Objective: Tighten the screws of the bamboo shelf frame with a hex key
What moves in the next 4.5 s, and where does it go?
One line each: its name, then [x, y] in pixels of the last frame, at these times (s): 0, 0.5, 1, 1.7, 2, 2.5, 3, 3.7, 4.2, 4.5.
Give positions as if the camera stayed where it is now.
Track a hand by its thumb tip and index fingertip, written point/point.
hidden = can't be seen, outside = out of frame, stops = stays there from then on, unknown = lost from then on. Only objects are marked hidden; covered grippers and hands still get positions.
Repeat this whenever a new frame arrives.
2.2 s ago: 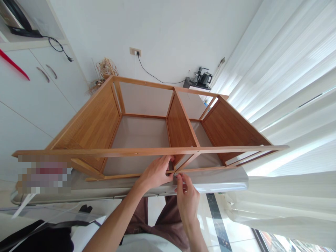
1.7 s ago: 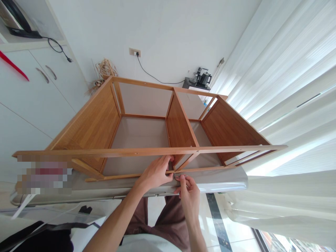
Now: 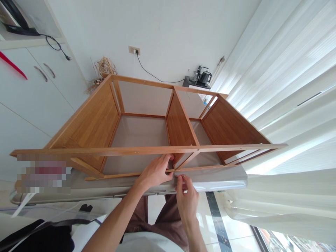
small metal hex key: [176, 176] [176, 176] [176, 176] [176, 175] [177, 175] [177, 176] [179, 178] [181, 191] [190, 178] hidden
right hand: [180, 179]/[178, 179] [179, 180]/[177, 178] [178, 180]/[176, 178] [180, 175]/[178, 177] [182, 174]/[179, 177] [183, 173]/[179, 179] [185, 173]/[182, 180] [186, 188]/[182, 193] [194, 180]/[189, 178] [184, 168]/[182, 165]

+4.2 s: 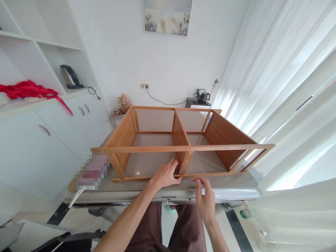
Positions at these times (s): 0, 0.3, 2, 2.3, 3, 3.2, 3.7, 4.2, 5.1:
small metal hex key: [195, 181] hidden hidden hidden hidden hidden [209, 171] [245, 161] [265, 145]
small metal screw: hidden hidden [108, 148] [108, 146] [75, 114] [43, 114] [188, 180] [233, 161] [260, 138]
left hand: [180, 179]/[178, 167] [177, 177]/[175, 165] [108, 151]/[112, 149] [110, 148]/[112, 149] [71, 108]/[74, 114] [39, 110]/[52, 118] [190, 185]/[192, 188] [235, 163]/[237, 167] [261, 135]/[262, 139]
right hand: [198, 181]/[195, 182] [189, 172]/[188, 172] unknown

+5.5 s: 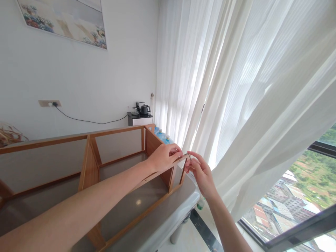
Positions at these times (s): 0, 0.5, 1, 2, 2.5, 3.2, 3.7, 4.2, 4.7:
small metal screw: [180, 155] [181, 159] [180, 162] [180, 164] [179, 162] [178, 163] [177, 162] [179, 162] [180, 164]
left hand: [183, 153]/[182, 156] [181, 162]/[183, 163] [182, 166]/[182, 165] [175, 159]/[180, 159] [175, 161]/[180, 161] [174, 160]/[177, 161] [174, 167]/[176, 164] [175, 164]/[176, 165] [178, 163]/[178, 156]
right hand: [192, 159]/[188, 154] [192, 164]/[188, 158] [183, 162]/[181, 167] [181, 165]/[182, 166] [180, 164]/[181, 164] [178, 163]/[181, 164] [178, 163]/[181, 163] [181, 165]/[181, 162] [182, 165]/[181, 164]

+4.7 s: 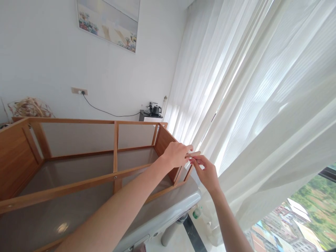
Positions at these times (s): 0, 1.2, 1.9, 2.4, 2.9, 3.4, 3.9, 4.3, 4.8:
small metal hex key: hidden hidden hidden hidden hidden hidden [202, 162] [196, 162] [192, 160]
left hand: [189, 157]/[189, 151] [188, 157]/[188, 156] [188, 157]/[188, 153] [188, 157]/[188, 157] [189, 157]/[190, 156] stops
right hand: [192, 158]/[191, 158] [193, 158]/[190, 157] [192, 159]/[191, 158] [191, 158]/[190, 157] [190, 158]/[191, 158] [191, 157]/[192, 160] [204, 165]/[202, 163] [198, 163]/[195, 164] [196, 163]/[193, 162]

